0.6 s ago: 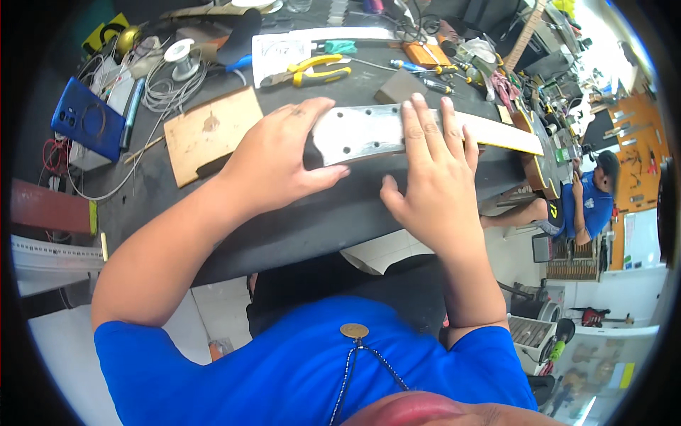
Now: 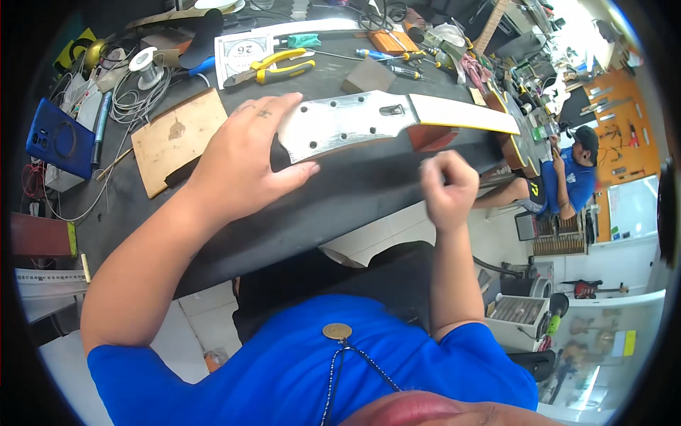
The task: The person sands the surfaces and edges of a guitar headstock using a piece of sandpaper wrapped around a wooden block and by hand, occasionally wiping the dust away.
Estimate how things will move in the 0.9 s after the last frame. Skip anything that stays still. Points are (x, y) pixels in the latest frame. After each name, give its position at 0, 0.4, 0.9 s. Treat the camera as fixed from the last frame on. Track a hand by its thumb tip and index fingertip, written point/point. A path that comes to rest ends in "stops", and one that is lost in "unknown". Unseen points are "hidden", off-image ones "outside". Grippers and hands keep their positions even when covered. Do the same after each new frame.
right hand: (423, 162)/(427, 174) (425, 142)/(438, 133) (416, 142)/(435, 140)

